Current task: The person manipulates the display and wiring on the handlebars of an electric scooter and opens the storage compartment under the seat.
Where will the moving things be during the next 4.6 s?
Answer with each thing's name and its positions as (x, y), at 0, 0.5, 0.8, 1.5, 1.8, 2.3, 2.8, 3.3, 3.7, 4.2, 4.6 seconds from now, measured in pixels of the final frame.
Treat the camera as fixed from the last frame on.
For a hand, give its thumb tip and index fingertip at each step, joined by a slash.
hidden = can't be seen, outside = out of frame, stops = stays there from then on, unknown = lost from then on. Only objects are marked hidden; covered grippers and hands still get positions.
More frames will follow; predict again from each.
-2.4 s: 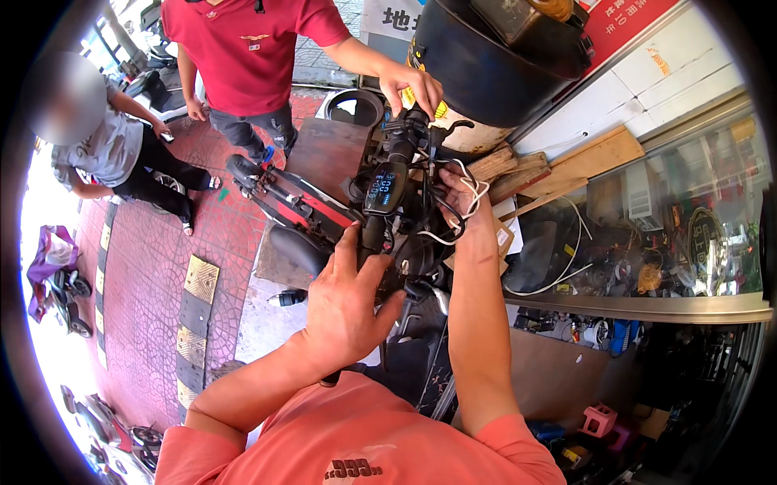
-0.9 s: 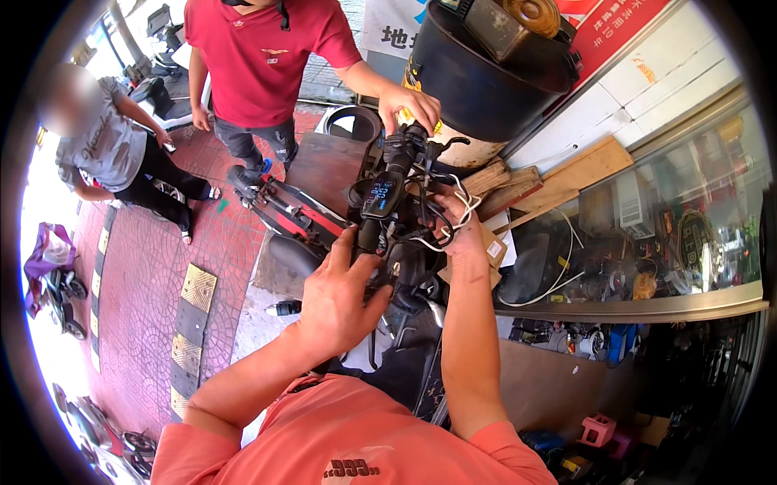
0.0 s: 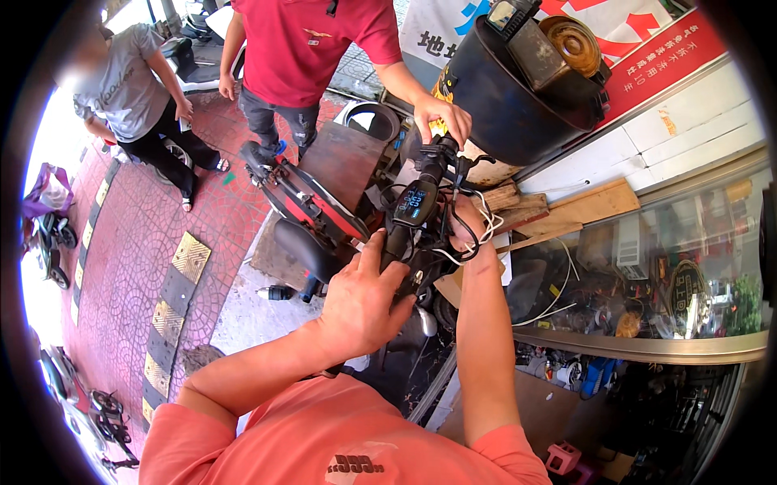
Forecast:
black electric scooter handlebar with display: (414, 204) (414, 206) (412, 205) (408, 205) (417, 205) (413, 206) (429, 211) (434, 208) stops
left hand: (406, 298)/(403, 270) (402, 299)/(399, 270) (394, 293)/(393, 267) (394, 297)/(391, 269) (390, 288)/(391, 264) (369, 160)/(373, 159) (402, 155)/(418, 157) (378, 167)/(395, 164) (366, 176)/(368, 180) (374, 164)/(374, 166) (372, 161)/(372, 166)
right hand: (435, 201)/(426, 190) (449, 185)/(441, 175) (450, 188)/(443, 177) (438, 185)/(429, 174) (439, 186)/(432, 176) (524, 254)/(526, 245) (356, 331)/(357, 318) (437, 329)/(445, 312) (483, 312)/(496, 288) stops

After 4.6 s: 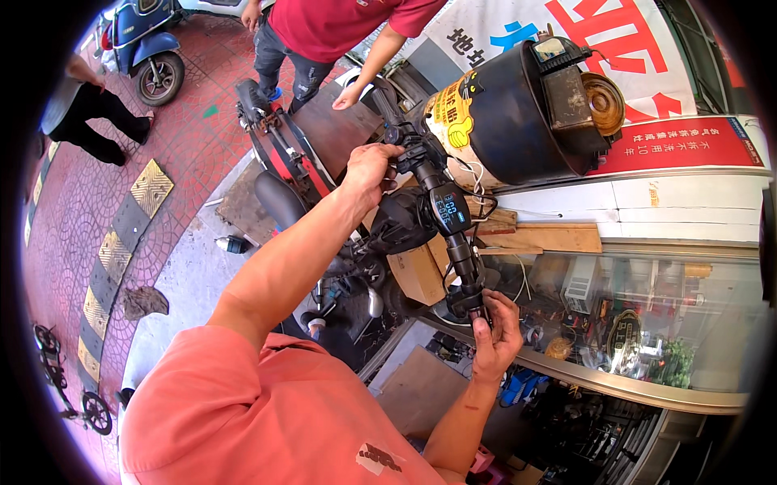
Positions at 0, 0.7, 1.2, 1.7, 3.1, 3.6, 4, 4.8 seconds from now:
left hand: (399, 147)/(397, 152) (399, 144)/(395, 153) (393, 149)/(391, 155) (415, 193)/(423, 193) (458, 336)/(484, 312) (443, 327)/(474, 317) (437, 321)/(474, 316) (434, 321)/(474, 315)
right hand: (480, 319)/(488, 300) (480, 322)/(489, 301) (481, 322)/(490, 300) (485, 324)/(492, 299) (495, 319)/(498, 296) (522, 327)/(518, 307) (520, 325)/(515, 309) (528, 325)/(518, 311)

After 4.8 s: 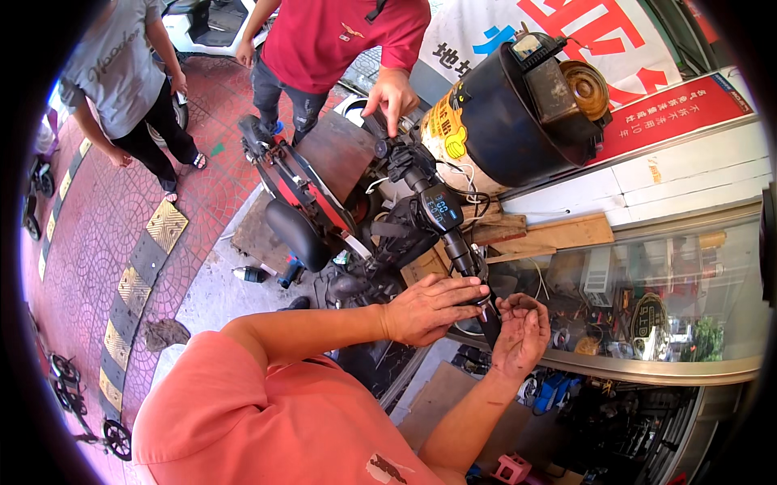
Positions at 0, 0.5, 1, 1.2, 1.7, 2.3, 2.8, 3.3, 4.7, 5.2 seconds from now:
left hand: (443, 322)/(481, 310) (442, 322)/(481, 311) (440, 324)/(482, 310) (442, 322)/(482, 310) (424, 269)/(429, 219) (396, 194)/(376, 153) (397, 196)/(375, 151) (414, 234)/(417, 190) (427, 262)/(429, 216) (408, 278)/(407, 221)

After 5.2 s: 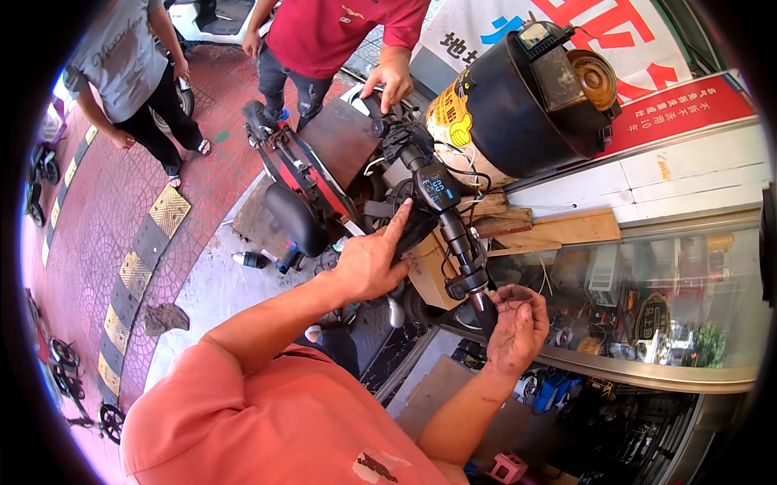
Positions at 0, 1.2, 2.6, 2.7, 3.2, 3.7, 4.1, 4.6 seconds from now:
left hand: (402, 261)/(403, 201) (538, 260)/(540, 233) (517, 252)/(519, 246) (519, 252)/(520, 247) (520, 250)/(519, 246) (520, 246)/(519, 241) (519, 251)/(517, 241) (514, 250)/(501, 241)

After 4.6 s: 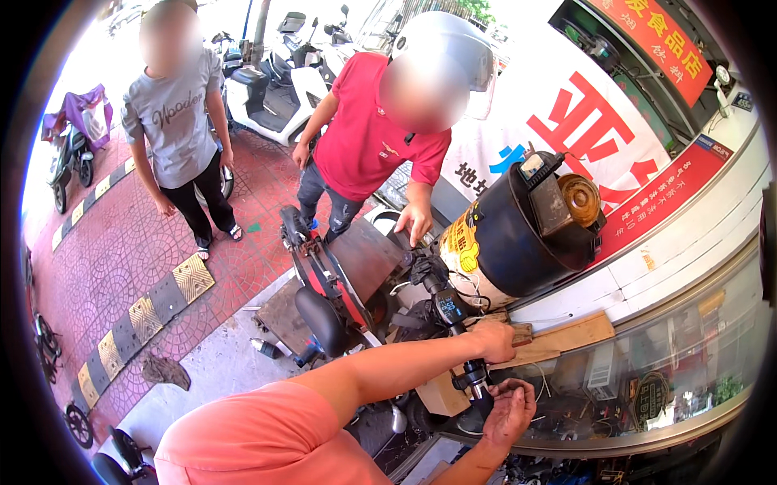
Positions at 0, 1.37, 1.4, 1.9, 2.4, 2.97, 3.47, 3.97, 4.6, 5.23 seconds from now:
black electric scooter handlebar with display: (448, 308) (448, 306) (448, 306) (447, 307) (450, 311) (450, 308) (465, 299) (454, 282) (470, 267) (470, 267)
left hand: (510, 352)/(499, 347) (498, 346)/(496, 336) (496, 349)/(494, 339) (490, 364)/(477, 353) (494, 368)/(477, 357) (490, 359)/(479, 355) (338, 371)/(336, 366) outside outside (128, 465)/(133, 465)
right hand: (522, 389)/(514, 382) (518, 399)/(508, 389) (519, 398)/(509, 389) (524, 399)/(512, 390) (532, 399)/(521, 388) (538, 393)/(528, 383) (532, 384)/(521, 376) (527, 371)/(518, 364) (348, 467)/(350, 469) (217, 375)/(222, 378)

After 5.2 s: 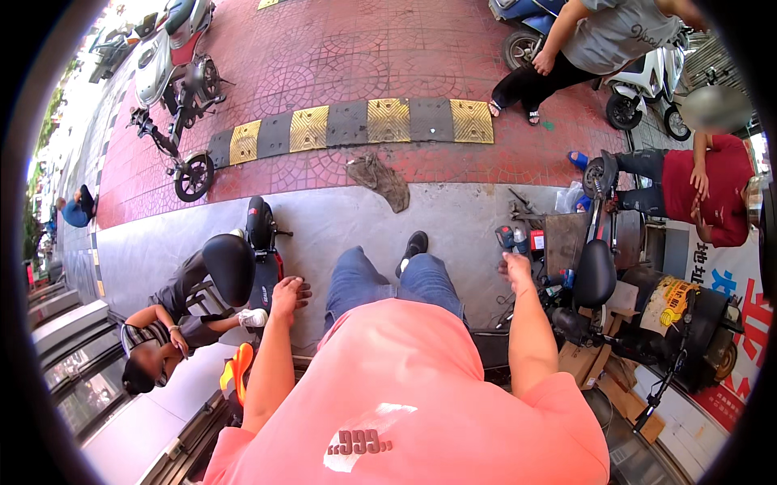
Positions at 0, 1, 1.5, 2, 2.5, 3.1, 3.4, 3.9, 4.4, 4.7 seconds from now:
left hand: (298, 280)/(302, 280) (269, 228)/(272, 230) (308, 182)/(312, 186) (325, 213)/(330, 217) (299, 226)/(303, 229) (318, 208)/(323, 213) (339, 186)/(346, 197) (321, 79)/(323, 86) (326, 58)/(329, 63) outside
right hand: (503, 253)/(502, 257) (485, 239)/(485, 245) (510, 211)/(511, 219) (519, 196)/(520, 202) (504, 192)/(505, 198) (490, 127)/(492, 134) (489, 67)/(490, 73) (483, 35)/(484, 42) (471, 18)/(472, 25) (458, 2)/(460, 7)

